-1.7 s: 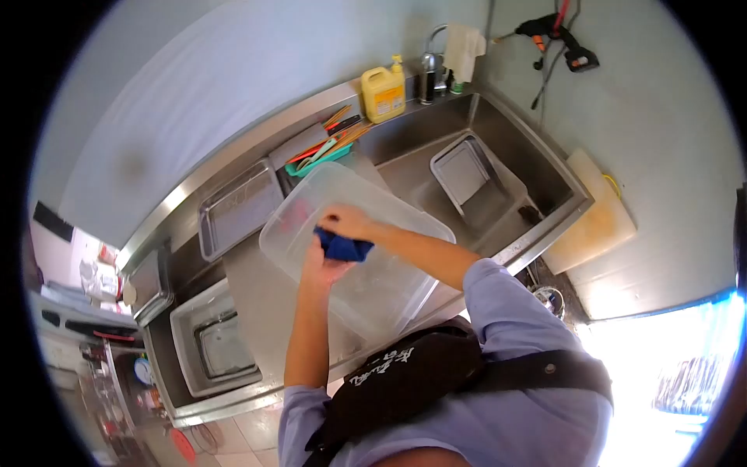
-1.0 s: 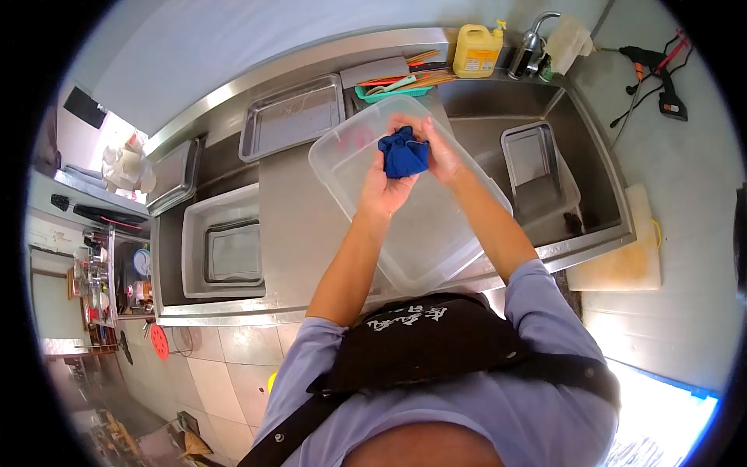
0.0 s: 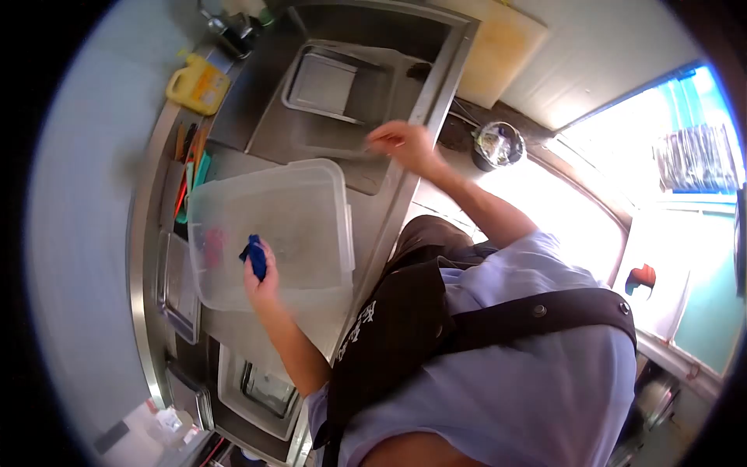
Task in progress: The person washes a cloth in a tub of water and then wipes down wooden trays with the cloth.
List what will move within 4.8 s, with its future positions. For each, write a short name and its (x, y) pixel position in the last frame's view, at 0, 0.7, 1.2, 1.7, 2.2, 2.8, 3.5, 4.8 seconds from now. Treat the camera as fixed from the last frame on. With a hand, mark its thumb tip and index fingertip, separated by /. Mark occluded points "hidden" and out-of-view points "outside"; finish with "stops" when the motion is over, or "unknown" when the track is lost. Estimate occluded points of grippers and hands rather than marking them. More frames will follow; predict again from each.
blue cloth: (254, 257) (249, 232) (246, 265) (260, 245) (239, 256) (243, 251) (285, 233) (176, 291)
large clear plastic tub: (272, 237) (272, 237) (272, 237) (272, 237) (272, 237) (272, 237) (272, 237) (272, 216)
left hand: (246, 255)/(253, 241) (236, 235)/(247, 214) (231, 259)/(244, 244) (278, 234)/(277, 236) (249, 247)/(254, 243) (263, 242)/(260, 252) (283, 246)/(278, 244) (184, 296)/(173, 284)
right hand: (376, 146)/(373, 137) (294, 174)/(273, 142) (224, 263)/(229, 265) (233, 253)/(249, 240) (219, 248)/(237, 249) (198, 250)/(195, 260) (264, 208)/(261, 211) (321, 129)/(316, 123)

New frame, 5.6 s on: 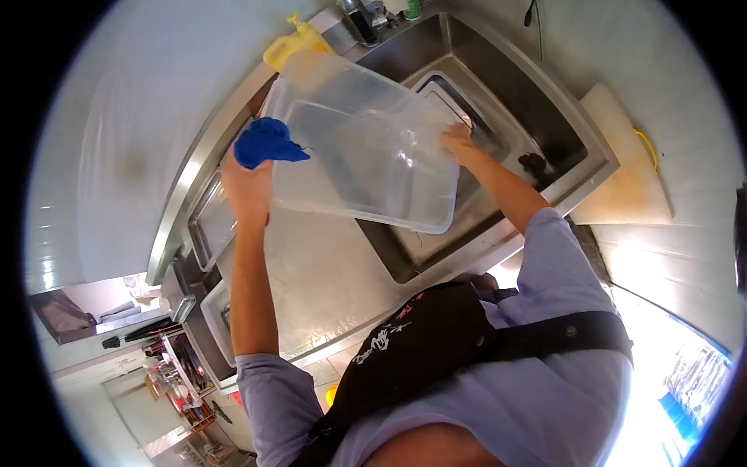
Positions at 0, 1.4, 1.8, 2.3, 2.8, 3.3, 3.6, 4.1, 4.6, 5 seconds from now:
blue cloth: (267, 142) (329, 165) (234, 153) (220, 215) (248, 207) (225, 253) (229, 252) (237, 275) (265, 254) (323, 302)
large clear plastic tub: (362, 142) (367, 78) (341, 71) (301, 153) (317, 157) (287, 194) (291, 197) (323, 199) (409, 142) (568, 146)
left hand: (263, 159)/(254, 136) (305, 150)/(319, 122) (243, 144)/(250, 127) (221, 207)/(220, 202) (243, 208)/(244, 194) (219, 254)/(220, 237) (222, 251)/(222, 238) (232, 277)/(234, 266) (266, 249)/(259, 232) (332, 304)/(326, 284)
right hand: (442, 135)/(449, 125) (431, 109)/(435, 107) (440, 103)/(447, 80) (463, 137)/(473, 127) (321, 112)/(305, 89) (450, 159)/(456, 146) (389, 126)/(380, 110) (405, 132)/(398, 138) (524, 36)/(513, 24) (622, 158)/(634, 143)

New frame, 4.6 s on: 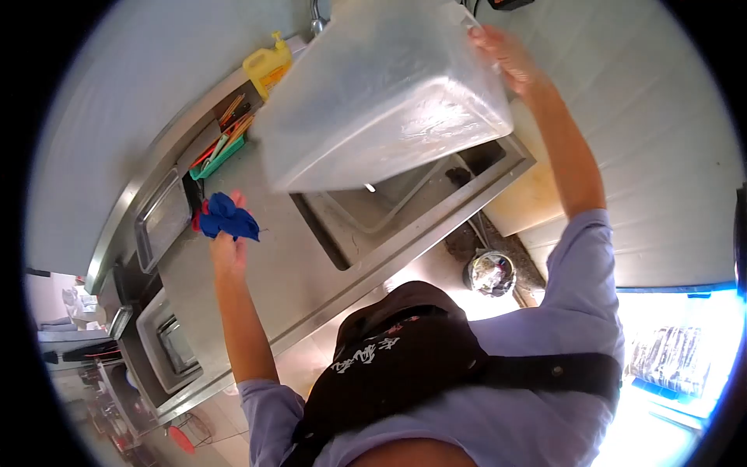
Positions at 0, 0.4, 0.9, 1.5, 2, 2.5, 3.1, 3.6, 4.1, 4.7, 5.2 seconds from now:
blue cloth: (228, 219) (280, 277) (279, 297) (326, 232) (327, 208) (347, 223) (346, 283) outside outside outside outside
large clear plastic tub: (385, 105) (498, 126) (513, 141) (460, 172) hidden hidden hidden hidden hidden hidden hidden
left hand: (230, 214)/(225, 197) (289, 278)/(284, 259) (287, 298)/(281, 285) (340, 226)/(351, 228) (350, 223)/(348, 224) (356, 240)/(355, 241) (364, 352)/(356, 344) outside outside outside outside
right hand: (469, 37)/(463, 35) (541, 128)/(548, 114) (570, 200)/(566, 181) (316, 236)/(306, 198) (291, 196)/(286, 198) (330, 210)/(324, 213) (330, 284)/(319, 276) outside outside outside outside

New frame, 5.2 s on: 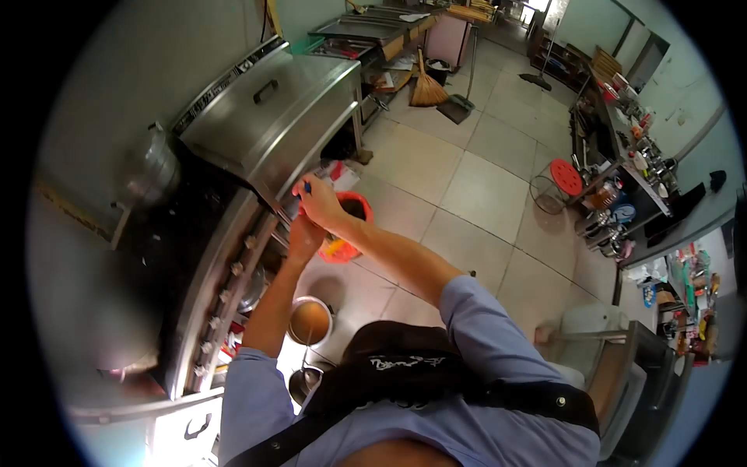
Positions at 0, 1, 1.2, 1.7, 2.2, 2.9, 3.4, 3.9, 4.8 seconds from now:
blue cloth: (307, 189) (435, 99) (486, 79) (537, 81) (544, 70) (531, 46) (525, 32) (514, 27) (499, 19)
left hand: (326, 214)/(321, 206) (439, 98)/(435, 97) (465, 66)/(466, 71) (540, 40)/(546, 46) (563, 26)/(563, 29) (527, 16)/(529, 18) (493, 19)/(494, 20) (484, 17)/(482, 20) (489, 9)/(484, 10)
right hand: (300, 182)/(298, 190) (432, 98)/(427, 93) (486, 75)/(481, 76) (534, 77)/(534, 81) (541, 66)/(541, 70) (533, 43)/(530, 45) (527, 29)/(524, 33) (516, 24)/(513, 26) (500, 18)/(496, 19)

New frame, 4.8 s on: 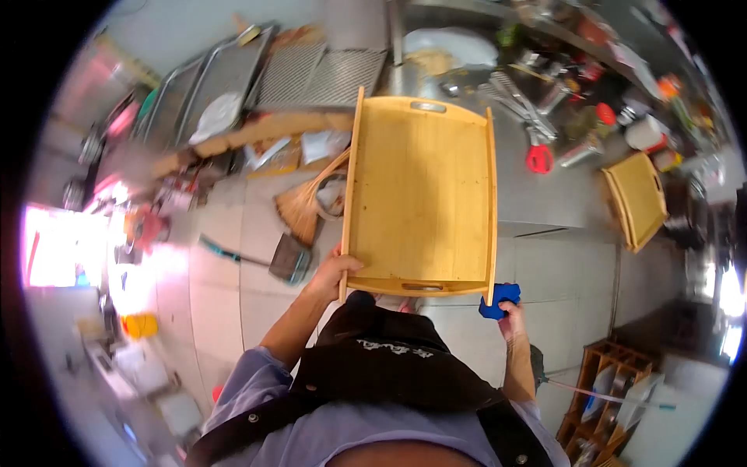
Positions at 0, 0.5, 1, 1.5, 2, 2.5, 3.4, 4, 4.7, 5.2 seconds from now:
blue cloth: (500, 300) (413, 325) (282, 364) (182, 337) (115, 348) (95, 325) (81, 276) (78, 257) (79, 239) (79, 238)
wooden serving tray: (421, 196) (271, 276) (188, 398) (163, 377) (125, 337) (99, 314) (84, 265) (81, 252) (80, 238) (80, 239)
left hand: (360, 262)/(364, 240) (262, 366)/(257, 348) (216, 441)/(208, 429) (181, 414)/(179, 405) (133, 369)/(133, 361) (103, 343)/(102, 336) (82, 287)/(83, 282) (77, 270)/(78, 267) (75, 255)/(76, 252) (75, 255)/(76, 252)
right hand: (501, 303)/(505, 285) (409, 317)/(411, 311) (277, 356)/(276, 350) (177, 336)/(176, 323) (118, 346)/(113, 348) (97, 324)/(96, 326) (83, 278)/(81, 278) (79, 260)/(77, 259) (80, 241)/(79, 238) (79, 242)/(78, 237)

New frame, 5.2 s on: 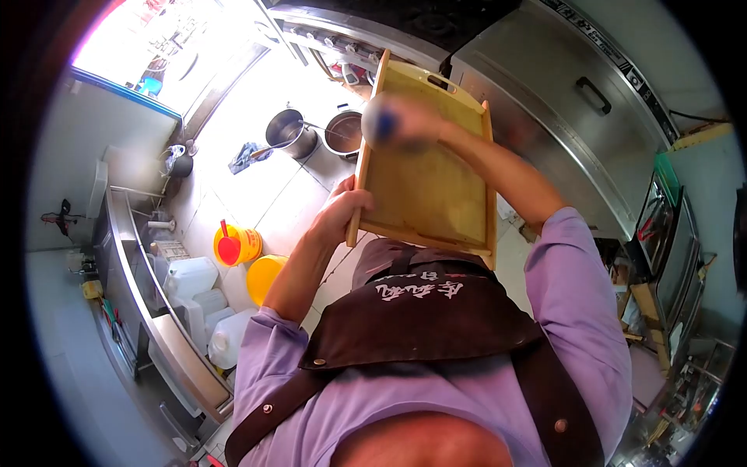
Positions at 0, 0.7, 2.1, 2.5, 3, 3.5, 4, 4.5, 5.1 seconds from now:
blue cloth: (384, 123) (389, 127) (331, 177) (358, 183) (413, 171) (429, 164) (450, 186) (410, 222) (421, 103)
wooden serving tray: (427, 158) (427, 167) (371, 128) (348, 124) (359, 117) (379, 114) (391, 120) (389, 146) (403, 129)
left hand: (373, 200)/(377, 188) (369, 202)/(375, 188) (317, 166)/(324, 164) (307, 174)/(308, 159) (316, 183)/(319, 163) (342, 179)/(342, 160) (323, 150)/(332, 139) (386, 155)/(378, 151) (365, 134)/(367, 123)
right hand: (387, 144)/(378, 115) (395, 142)/(388, 119) (346, 206)/(328, 202) (373, 197)/(350, 190) (418, 186)/(408, 171) (425, 178)/(423, 165) (443, 163)/(434, 161) (411, 188)/(399, 190) (418, 111)/(422, 94)

